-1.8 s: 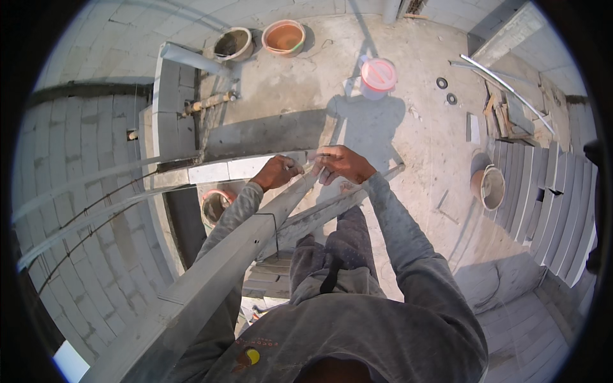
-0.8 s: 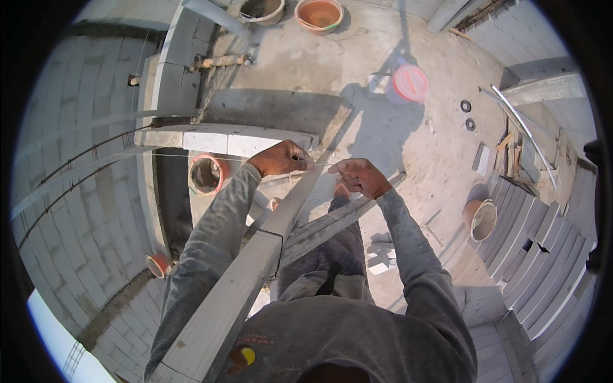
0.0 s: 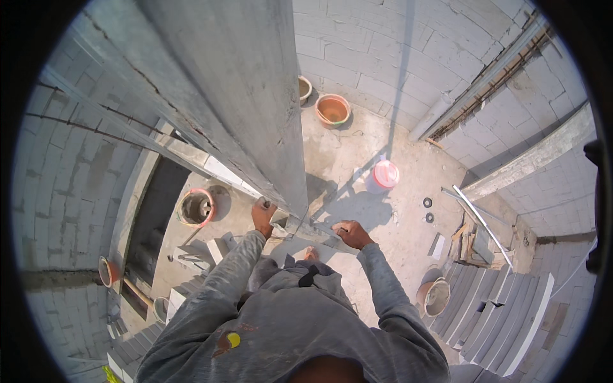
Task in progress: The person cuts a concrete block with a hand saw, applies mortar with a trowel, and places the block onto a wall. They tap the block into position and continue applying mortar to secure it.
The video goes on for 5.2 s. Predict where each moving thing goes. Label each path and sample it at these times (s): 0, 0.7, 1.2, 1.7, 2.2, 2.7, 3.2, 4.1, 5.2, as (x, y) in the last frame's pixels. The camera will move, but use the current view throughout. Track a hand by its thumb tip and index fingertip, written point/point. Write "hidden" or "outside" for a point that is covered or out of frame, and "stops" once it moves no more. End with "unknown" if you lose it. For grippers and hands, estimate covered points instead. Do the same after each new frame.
thin white string line: (244, 194) (286, 200) (281, 200) (286, 203) (287, 194) (286, 193) (253, 182) (242, 170) (274, 197)
left hand: (278, 202)/(276, 201) (334, 228)/(338, 225) (332, 232)/(336, 233) (332, 233)/(337, 229) (335, 227)/(340, 224) (338, 228)/(343, 226) (306, 245)/(307, 250) (313, 202)/(322, 193) (303, 234)/(305, 241)
right hand: (337, 231)/(332, 228) (359, 237)/(359, 233) (352, 246)/(349, 240) (358, 240)/(353, 231) (361, 238)/(359, 232) (360, 235)/(359, 232) (352, 222)/(353, 222) (314, 205)/(317, 207) (362, 226)/(362, 228)

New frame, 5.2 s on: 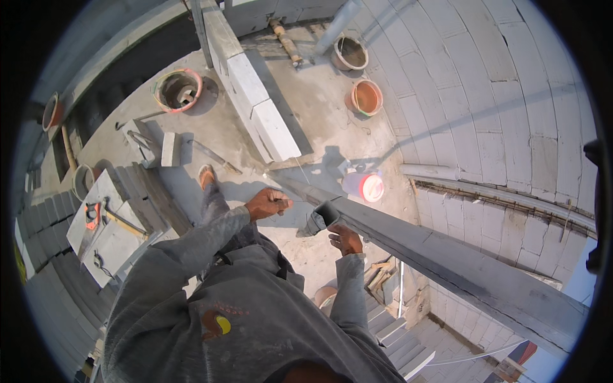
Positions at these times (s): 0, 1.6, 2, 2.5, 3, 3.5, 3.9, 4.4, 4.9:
thin white string line: (287, 148) hidden hidden hidden (211, 12) (209, 12) (206, 2) (199, 13) (196, 6)
left hand: (293, 206)/(288, 212) (199, 123)/(200, 121) (154, 52)/(160, 54) outside outside outside outside/(179, 2) (174, 11)/(171, 14) (171, 10)/(169, 14)
right hand: (337, 225)/(334, 225) (338, 203)/(332, 208) (263, 236)/(264, 246) outside outside outside outside outside outside

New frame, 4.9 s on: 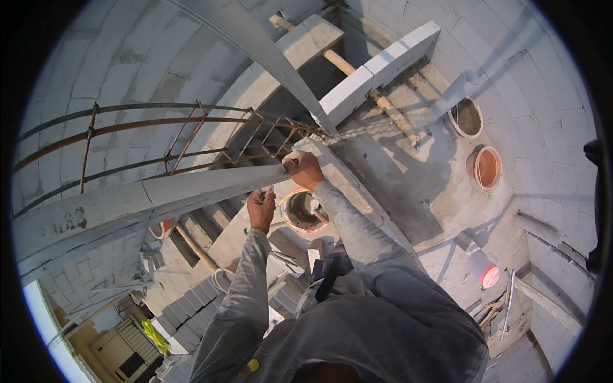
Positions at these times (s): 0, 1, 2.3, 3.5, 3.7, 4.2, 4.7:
thin white string line: (305, 187) (302, 220) (299, 179) (303, 182) (304, 183) (328, 194) (341, 192)
left hand: (272, 189)/(272, 193) (272, 188)/(277, 193) (277, 181)/(279, 182) (278, 179)/(279, 184) (280, 181)/(280, 183) (287, 179)/(284, 187) (295, 178)/(284, 175)
right hand: (286, 161)/(288, 162) (294, 185)/(294, 182) (304, 188)/(304, 183) (307, 214)/(308, 195) (296, 219)/(293, 195) (313, 174)/(311, 170) (258, 152)/(255, 149)

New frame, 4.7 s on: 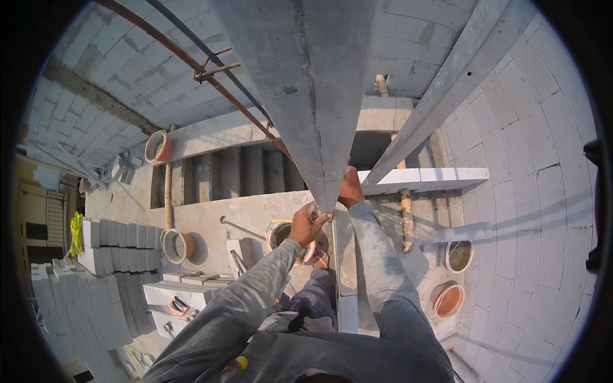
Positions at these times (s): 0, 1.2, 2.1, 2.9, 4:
thin white string line: (336, 249) (345, 228) (345, 231) (332, 310) (332, 310)
left hand: (330, 217)/(321, 208) (337, 216)/(327, 202) (337, 216)/(327, 199) (330, 185)/(329, 185) (331, 175)/(330, 176)
right hand: (323, 177)/(322, 173) (320, 176)/(311, 153) (321, 163)/(313, 154) (310, 376)/(306, 372) outside

